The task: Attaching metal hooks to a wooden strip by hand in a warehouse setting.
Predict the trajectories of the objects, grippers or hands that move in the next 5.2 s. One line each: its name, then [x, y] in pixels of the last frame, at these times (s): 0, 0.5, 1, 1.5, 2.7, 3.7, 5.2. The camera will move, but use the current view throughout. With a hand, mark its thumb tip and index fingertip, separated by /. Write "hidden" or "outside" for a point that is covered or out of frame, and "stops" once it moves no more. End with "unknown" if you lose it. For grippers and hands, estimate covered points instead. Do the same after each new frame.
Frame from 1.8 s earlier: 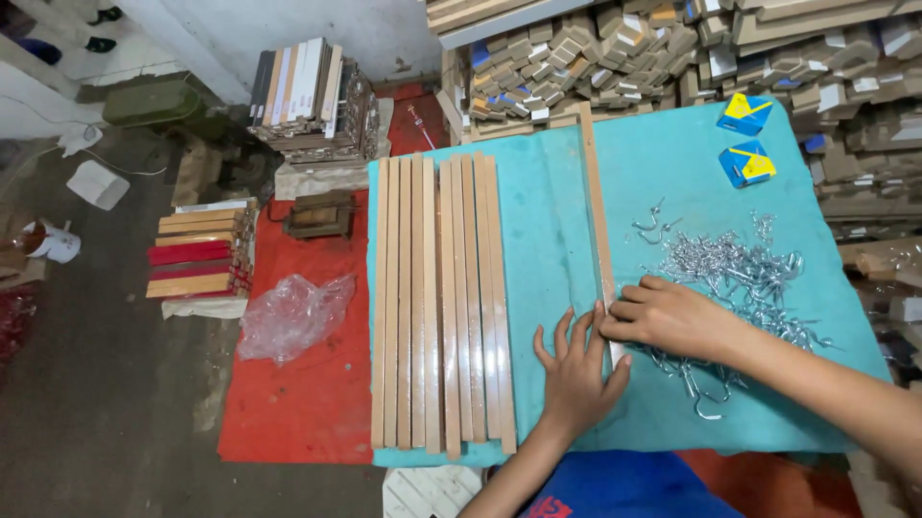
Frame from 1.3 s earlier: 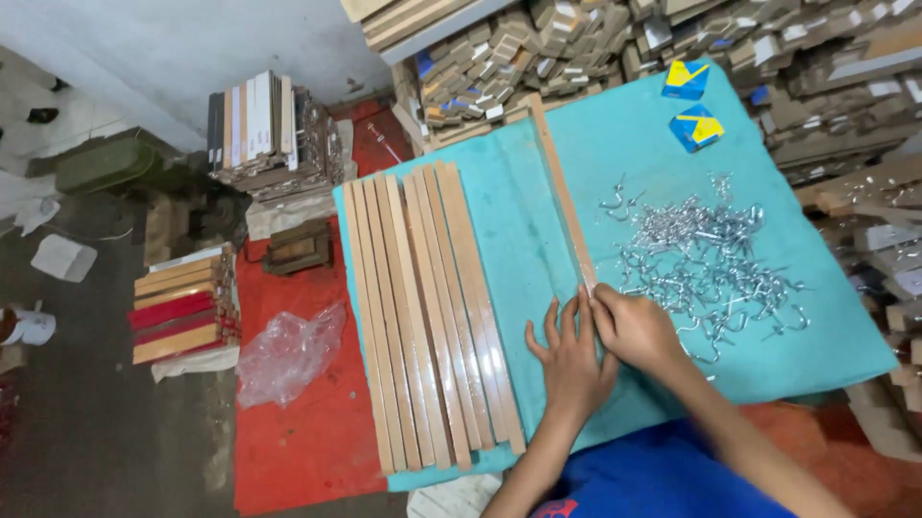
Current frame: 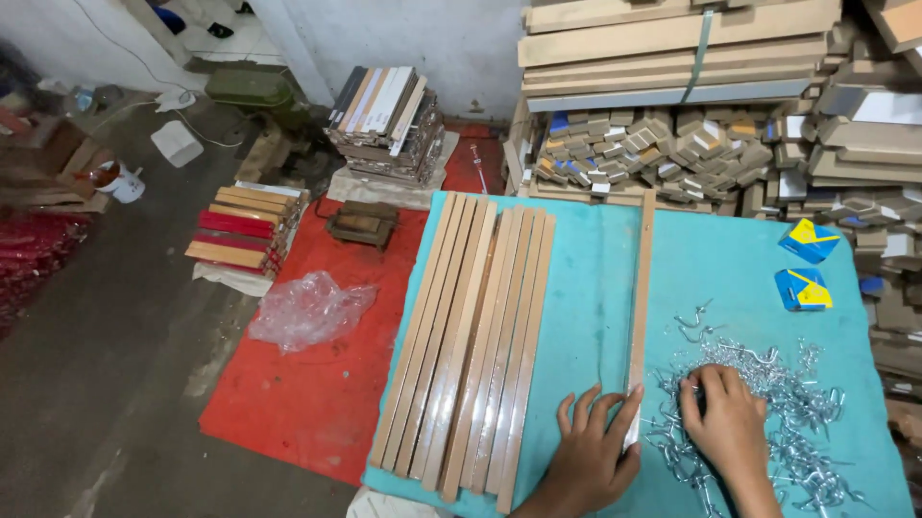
metal screw hook: hidden [716, 367] [706, 376] [661, 313] [651, 315] [647, 318] [638, 317]
left hand: [638, 441]/[640, 388] [638, 448]/[621, 384] [630, 443]/[618, 387] [617, 454]/[620, 385] [623, 452]/[620, 385] [632, 451]/[596, 375] [629, 448]/[601, 377]
right hand: [685, 385]/[693, 383] [727, 368]/[727, 375] [704, 372]/[691, 393] [655, 298]/[650, 312] [646, 313]/[650, 312] [642, 321]/[650, 323] [655, 385]/[649, 380]

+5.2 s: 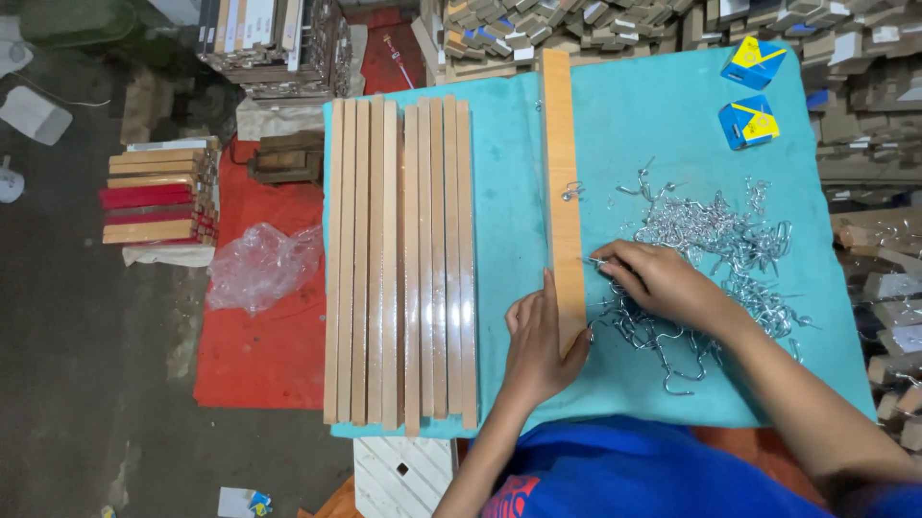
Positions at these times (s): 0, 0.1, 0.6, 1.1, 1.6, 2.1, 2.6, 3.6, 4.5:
wooden strip with orange face: [563, 201] [563, 200] [562, 202] [562, 202] [564, 206] [562, 214] [568, 218] stops
metal screw hook: [595, 262] [587, 263] [593, 268] [584, 272] [576, 271] [564, 267] [582, 275] stops
metal screw hook: hidden hidden hidden hidden hidden hidden hidden [622, 265] [603, 303]
right hand: [602, 264]/[595, 261] [597, 270]/[598, 261] [599, 269]/[605, 271] [593, 274]/[598, 278] [599, 276]/[585, 275] [582, 281]/[577, 280] [637, 299]/[636, 278] [627, 281]/[626, 268] [608, 304]/[603, 300]

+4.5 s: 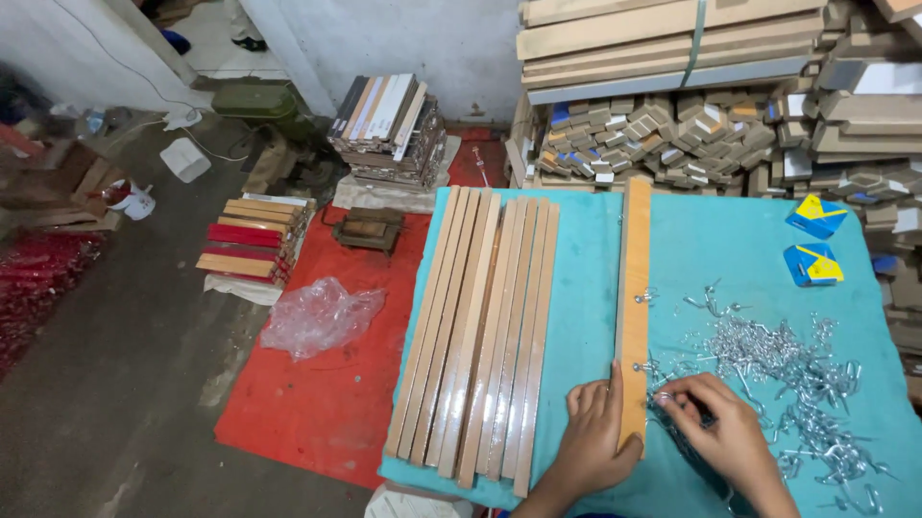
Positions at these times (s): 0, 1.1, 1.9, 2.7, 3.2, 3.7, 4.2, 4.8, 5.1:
metal screw hook: [660, 399] [647, 437] [650, 427] [646, 431] [643, 428] [638, 434] [632, 441] stops
metal screw hook: hidden hidden hidden hidden hidden hidden hidden [734, 286] [701, 265]
left hand: [639, 431]/[618, 360] [634, 434]/[614, 367] [630, 443]/[612, 361] [645, 453]/[611, 359] [642, 451]/[609, 356] [627, 448]/[608, 356] [647, 441]/[610, 360] [638, 448]/[605, 367] [639, 451]/[609, 371]
right hand: [664, 401]/[660, 396] [660, 447]/[652, 442] [669, 445]/[659, 441] [668, 445]/[657, 437] [660, 455]/[642, 437] [634, 446]/[623, 445] [691, 363]/[688, 336] [730, 297]/[733, 293] [681, 277]/[704, 281]

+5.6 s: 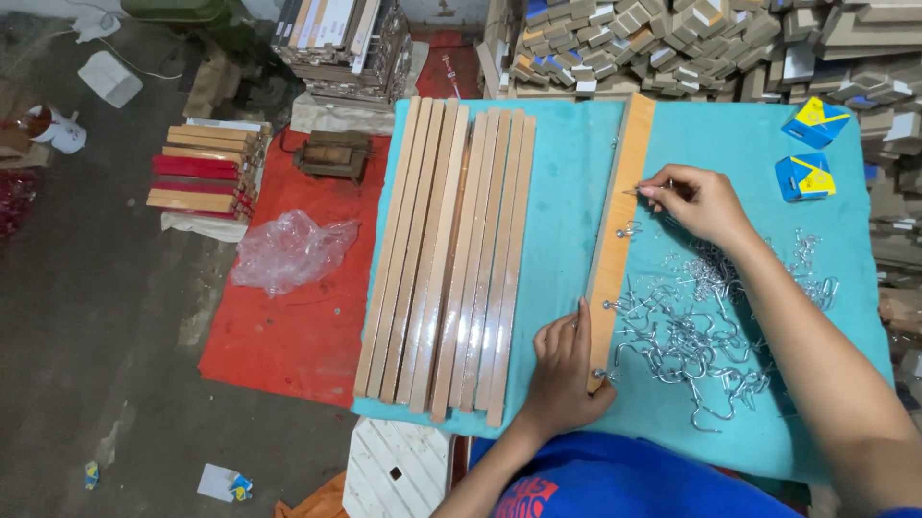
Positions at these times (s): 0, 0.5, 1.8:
metal screw hook: [637, 190] [644, 170] [636, 170]
right hand: [644, 191]/[642, 191] [647, 170]/[648, 172] [682, 253]/[684, 241]

